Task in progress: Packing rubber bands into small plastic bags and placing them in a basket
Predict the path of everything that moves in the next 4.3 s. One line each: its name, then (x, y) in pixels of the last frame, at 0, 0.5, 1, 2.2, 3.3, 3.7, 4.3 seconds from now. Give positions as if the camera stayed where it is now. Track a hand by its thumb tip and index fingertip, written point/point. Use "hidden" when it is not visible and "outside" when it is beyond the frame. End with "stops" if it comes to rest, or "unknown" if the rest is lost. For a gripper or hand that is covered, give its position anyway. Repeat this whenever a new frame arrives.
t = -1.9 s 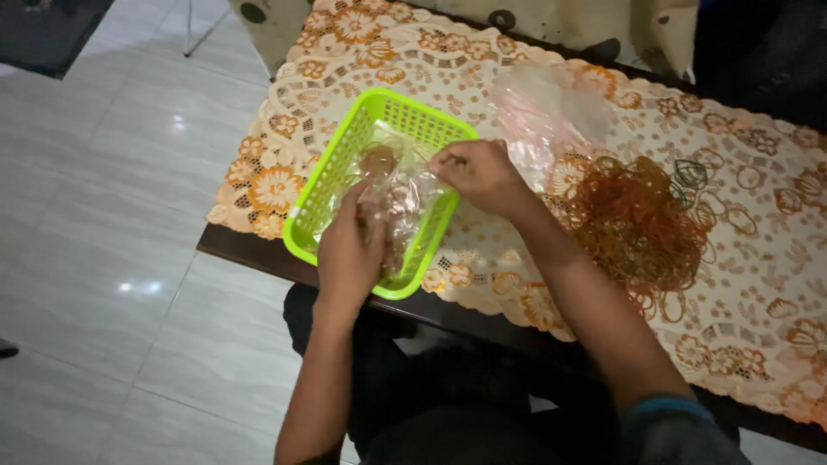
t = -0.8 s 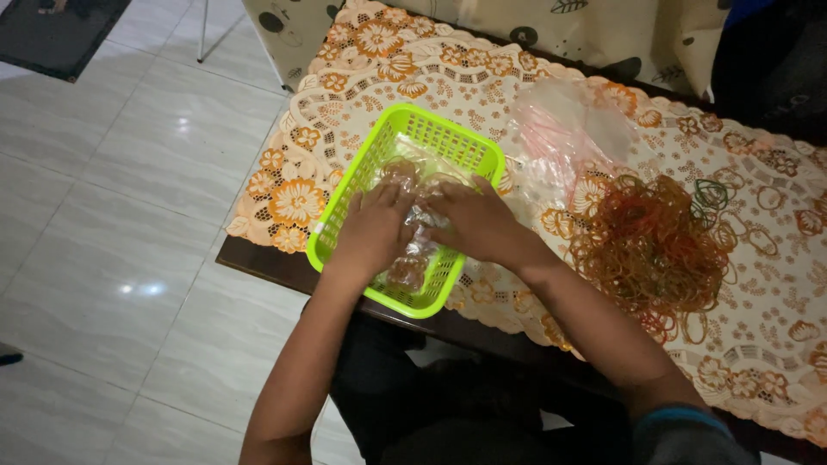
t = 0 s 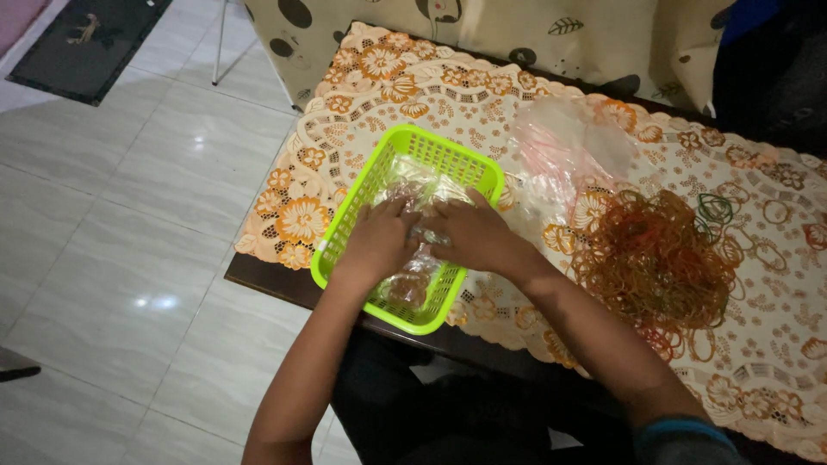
small clear zip bag: hidden hidden hidden (559, 201) (578, 214) (593, 218) (609, 206)
left hand: (419, 241)/(421, 218) (421, 229)/(424, 209) (578, 266)/(580, 236) (573, 228)/(567, 213) (576, 209)/(583, 204) (596, 219)/(598, 220) (618, 231)/(611, 225)
right hand: (428, 250)/(424, 224) (446, 230)/(445, 208) (561, 229)/(567, 202) (580, 235)/(580, 226) (599, 233)/(598, 224) (597, 230)/(597, 221) (618, 229)/(617, 227)

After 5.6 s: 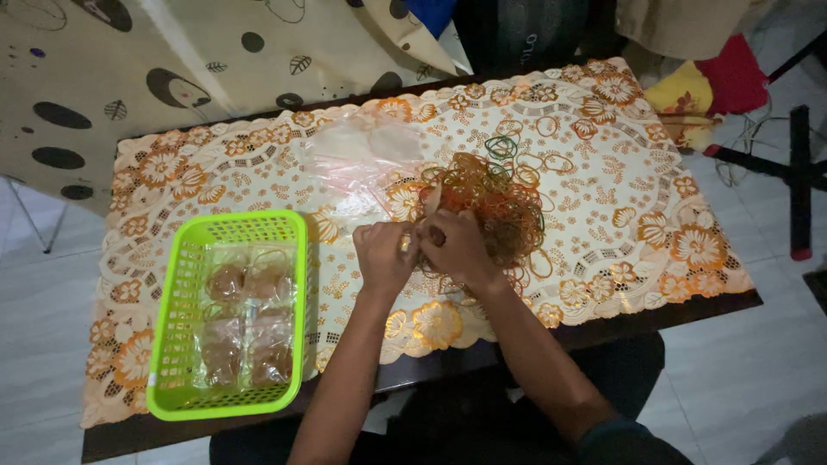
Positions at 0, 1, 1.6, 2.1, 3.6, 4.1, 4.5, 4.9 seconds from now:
small clear zip bag: (419, 220) (407, 217) (407, 216) (412, 214) (414, 237) (416, 240) (424, 241) (424, 241)
left hand: (416, 231)/(413, 229) (408, 230)/(398, 225) (414, 234)/(411, 238) (406, 231)/(407, 231) (393, 227)/(395, 220) (397, 225)/(378, 201) (446, 272)/(431, 212) (437, 264)/(426, 217)
right hand: (421, 238)/(423, 234) (416, 230)/(414, 228) (421, 227)/(425, 222) (429, 217)/(433, 214) (435, 227)/(434, 213) stops

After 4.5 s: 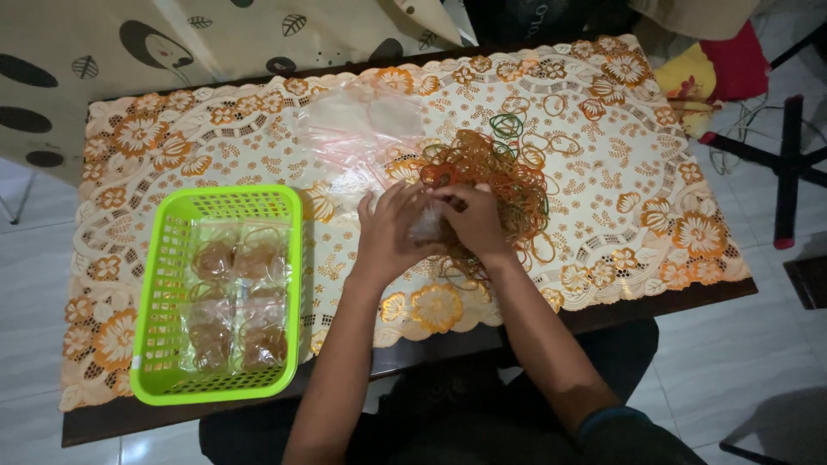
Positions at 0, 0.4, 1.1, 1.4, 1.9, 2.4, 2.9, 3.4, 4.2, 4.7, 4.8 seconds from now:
small clear zip bag: (425, 220) (424, 220) (407, 212) (410, 215) (395, 207) (405, 211) (402, 210) (392, 205) (356, 198) (362, 197) (368, 199)
pile of rubber bands: (487, 189) (487, 189) (487, 189) (477, 204) (483, 194) (477, 199) (485, 194) (468, 194) (480, 190) (493, 183) (491, 184)
left hand: (447, 253)/(434, 190) (437, 245)/(428, 194) (424, 225)/(403, 183) (432, 227)/(407, 183) (414, 215)/(393, 178) (428, 219)/(404, 182) (425, 219)/(401, 183) (415, 213)/(390, 177) (384, 196)/(350, 165) (390, 197)/(357, 170) (397, 200)/(365, 171)
right hand: (436, 202)/(433, 192) (436, 205)/(432, 194) (427, 203)/(428, 216) (457, 183)/(454, 163) (435, 255)/(433, 173) (490, 200)/(481, 177) (541, 166)/(551, 143) (474, 194)/(479, 169) (389, 275)/(376, 239) (426, 205)/(430, 181) (437, 208)/(435, 181)

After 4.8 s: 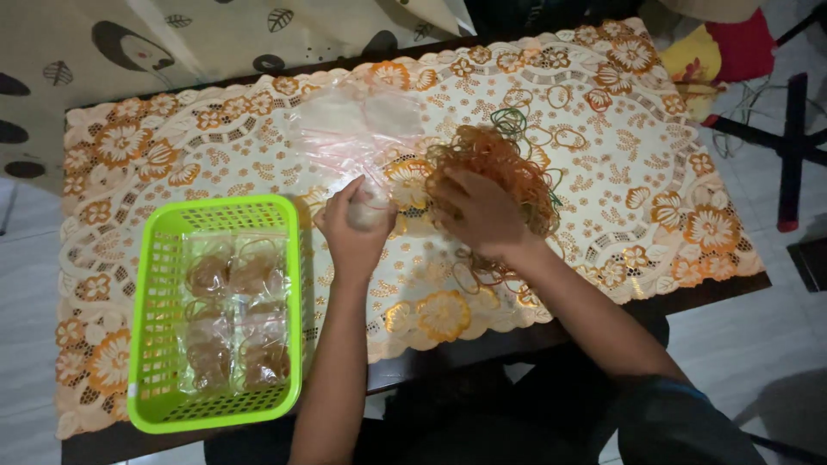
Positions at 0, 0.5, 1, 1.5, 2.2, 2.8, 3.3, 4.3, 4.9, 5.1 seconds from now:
small clear zip bag: (367, 208) (396, 216) (406, 226) (412, 228) (411, 224) (410, 224) (410, 226) (403, 242) (391, 244) (389, 244)
small bunch of rubber bands: hidden hidden hidden hidden hidden hidden (552, 168) (429, 208) stops
left hand: (397, 208)/(363, 180) (421, 219)/(393, 184) (431, 233)/(411, 193) (435, 238)/(417, 198) (435, 232)/(414, 195) (433, 233)/(411, 196) (433, 234)/(414, 195) (414, 233)/(433, 212) (394, 224)/(419, 207) (387, 225)/(415, 206)
right hand: (439, 213)/(435, 184) (492, 262)/(514, 189) (523, 201)/(523, 165) (487, 213)/(492, 165) (546, 162)/(546, 158) (537, 165)/(537, 159) (540, 162)/(541, 152) (427, 204)/(430, 190) (436, 209)/(438, 194) (448, 205)/(443, 197)

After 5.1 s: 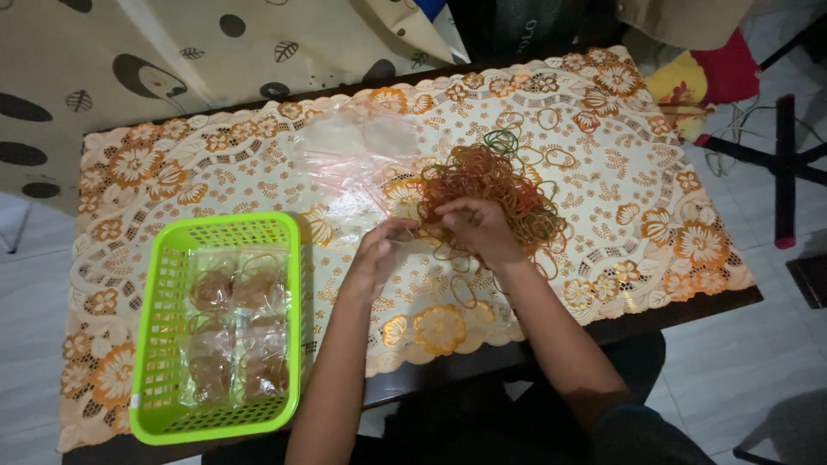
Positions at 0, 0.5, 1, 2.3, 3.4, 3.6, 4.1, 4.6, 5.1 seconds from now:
small clear zip bag: (389, 256) (378, 253) (382, 255) (397, 258) (414, 257) (410, 263) (411, 262) (411, 257) (421, 244)
small bunch of rubber bands: (429, 227) (414, 244) (412, 249) (411, 237) hidden hidden hidden hidden (421, 241)
left hand: (387, 237)/(415, 219) (343, 231)/(389, 215) (356, 233)/(400, 220) (396, 230)/(419, 253) (425, 243)/(434, 254) (423, 256)/(433, 259) (413, 235)/(429, 257) (409, 236)/(427, 245) (411, 238)/(410, 236)
right hand: (446, 218)/(441, 210) (433, 236)/(412, 228) (420, 259)/(410, 261) (415, 229)/(409, 233) (419, 256)/(413, 255) (400, 283)/(398, 274) (406, 277)/(426, 275) (431, 237)/(422, 230) (440, 224)/(439, 217)

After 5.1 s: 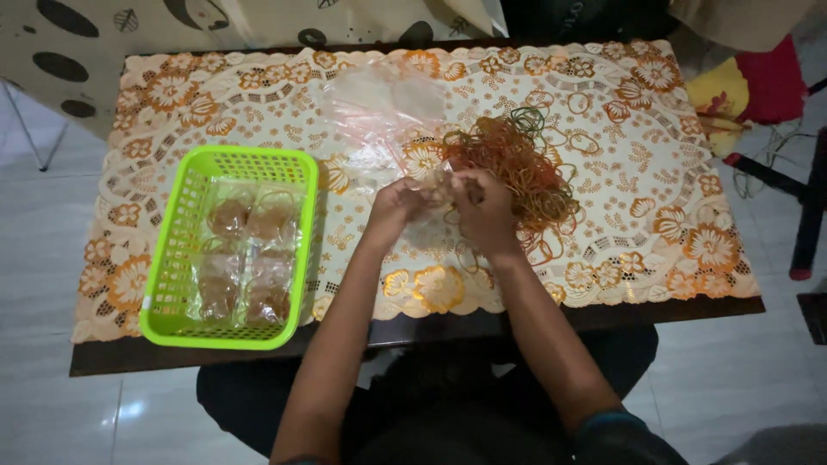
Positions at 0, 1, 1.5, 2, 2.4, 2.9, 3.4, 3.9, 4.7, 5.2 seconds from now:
small clear zip bag: (433, 200) (435, 190) (425, 199) (424, 209) (408, 178) (418, 176) (430, 197) (442, 202) (443, 198) (439, 194)
small bunch of rubber bands: (433, 198) (435, 196) (422, 208) (423, 214) (405, 188) (414, 185) (426, 203) (440, 207) (441, 204) (436, 200)
left hand: (424, 194)/(423, 193) (418, 208)/(417, 203) (438, 164)/(447, 165) (424, 162)/(452, 187) (382, 146)/(431, 149) (395, 153)/(441, 152) (414, 157)/(456, 160) (437, 172)/(470, 181) (425, 166)/(455, 169) (421, 164)/(460, 166)
right hand: (454, 181)/(455, 174) (454, 181)/(457, 176) (443, 181)/(447, 179) (439, 183)/(444, 185) (432, 194)/(442, 184) (426, 205)/(434, 199) (525, 142)/(525, 132) (495, 171)/(501, 143) (484, 159)/(489, 159) (477, 161)/(479, 159)

